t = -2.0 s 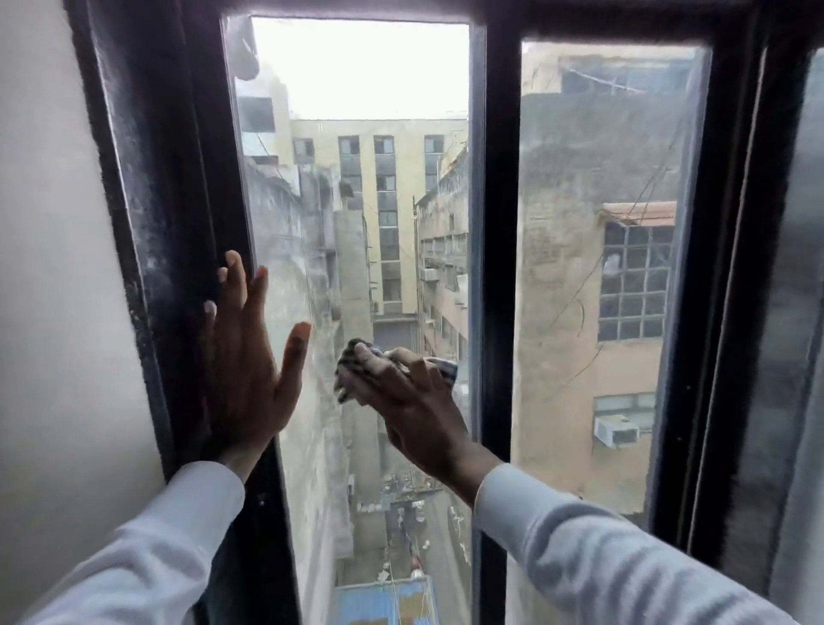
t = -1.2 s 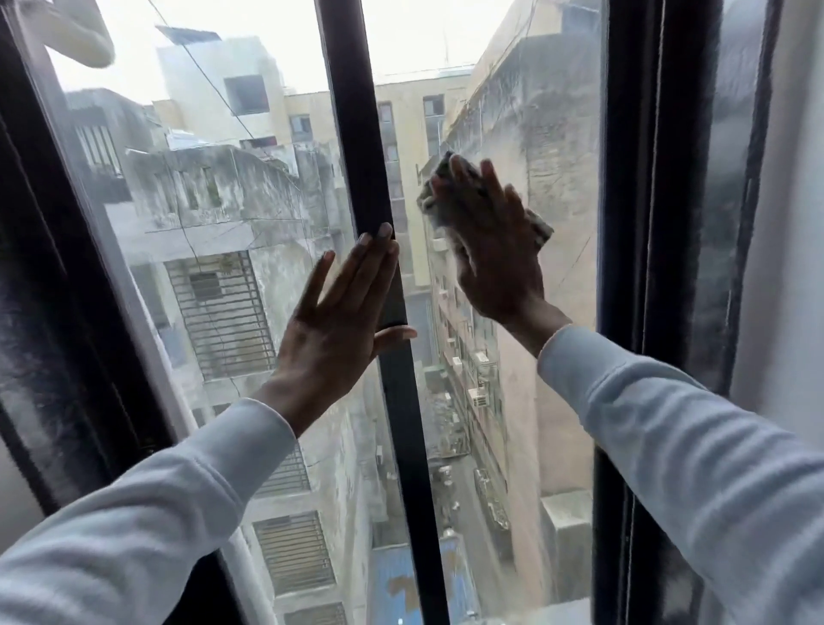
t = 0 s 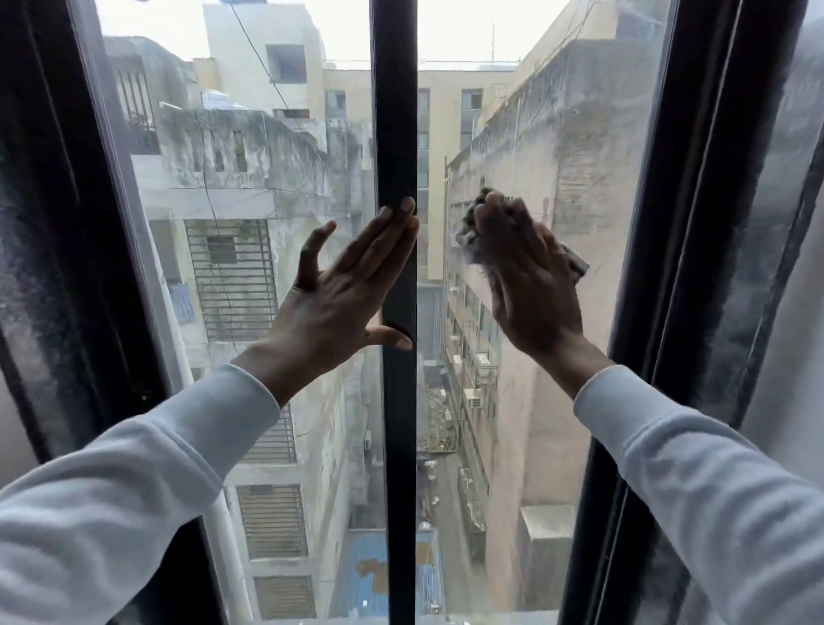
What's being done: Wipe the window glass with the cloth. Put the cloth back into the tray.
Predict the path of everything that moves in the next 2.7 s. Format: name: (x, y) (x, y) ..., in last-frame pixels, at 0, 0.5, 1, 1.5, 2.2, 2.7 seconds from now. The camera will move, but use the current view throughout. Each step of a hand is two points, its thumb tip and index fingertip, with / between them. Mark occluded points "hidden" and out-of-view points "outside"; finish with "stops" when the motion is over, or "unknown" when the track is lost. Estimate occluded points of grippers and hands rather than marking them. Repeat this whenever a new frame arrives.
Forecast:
checkered cloth: (507, 237) (566, 263) (483, 344) (444, 508) outside outside
left hand: (408, 338)/(402, 219) (413, 342)/(397, 219) (428, 303)/(403, 266) (406, 454)/(430, 470) outside outside
right hand: (502, 250)/(496, 198) (549, 275)/(559, 228) (488, 302)/(477, 296) (537, 465)/(473, 438) outside outside

